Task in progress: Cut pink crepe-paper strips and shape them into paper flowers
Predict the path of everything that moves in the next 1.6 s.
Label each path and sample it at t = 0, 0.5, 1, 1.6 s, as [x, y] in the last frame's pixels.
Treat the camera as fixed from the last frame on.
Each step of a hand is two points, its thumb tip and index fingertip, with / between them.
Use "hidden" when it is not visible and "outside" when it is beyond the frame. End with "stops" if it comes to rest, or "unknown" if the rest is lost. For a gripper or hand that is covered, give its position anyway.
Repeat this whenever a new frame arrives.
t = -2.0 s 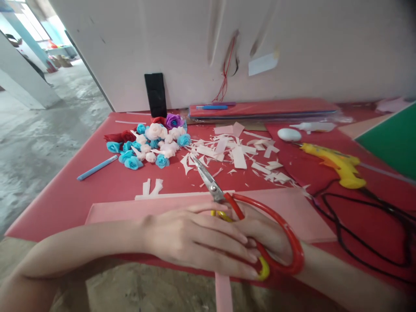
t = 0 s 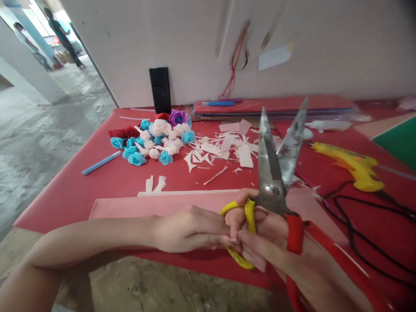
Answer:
scissors with red and yellow handles: [273, 192] [261, 192] [265, 191] [258, 189]
folded pink crepe-paper strip: [235, 245] [234, 252] [236, 251] [240, 253]
left hand: [229, 241]/[233, 254] [229, 247]/[225, 264] [232, 249]/[231, 260] [228, 251]/[229, 275]
right hand: [229, 226]/[235, 230] [228, 237]/[235, 246] [229, 232]/[234, 238] [232, 238]/[237, 242]

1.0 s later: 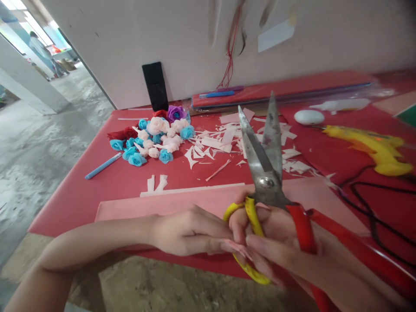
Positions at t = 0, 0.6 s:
left hand: [235, 249]/[236, 259] [231, 251]/[234, 275]

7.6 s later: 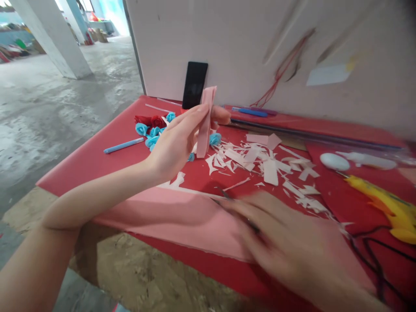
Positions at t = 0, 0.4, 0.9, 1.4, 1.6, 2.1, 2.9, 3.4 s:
folded pink crepe-paper strip: [206, 121] [198, 110] [201, 114] [205, 122] [207, 123] [207, 124] [239, 172] hidden
small bunch of pale pink paper offcuts: [176, 181] [168, 182] [188, 170] [214, 168] [203, 166] [196, 182] hidden hidden
left hand: [202, 105]/[227, 116] [198, 91]/[222, 107] [201, 96]/[225, 117] [206, 103]/[224, 123] [203, 105]/[225, 126] [208, 106]/[225, 127] [251, 153]/[234, 222] unknown
right hand: [225, 213]/[215, 196] [174, 177]/[170, 185] [205, 158]/[200, 163] [230, 163]/[229, 169] [218, 161]/[216, 164] [206, 183]/[193, 171] unknown

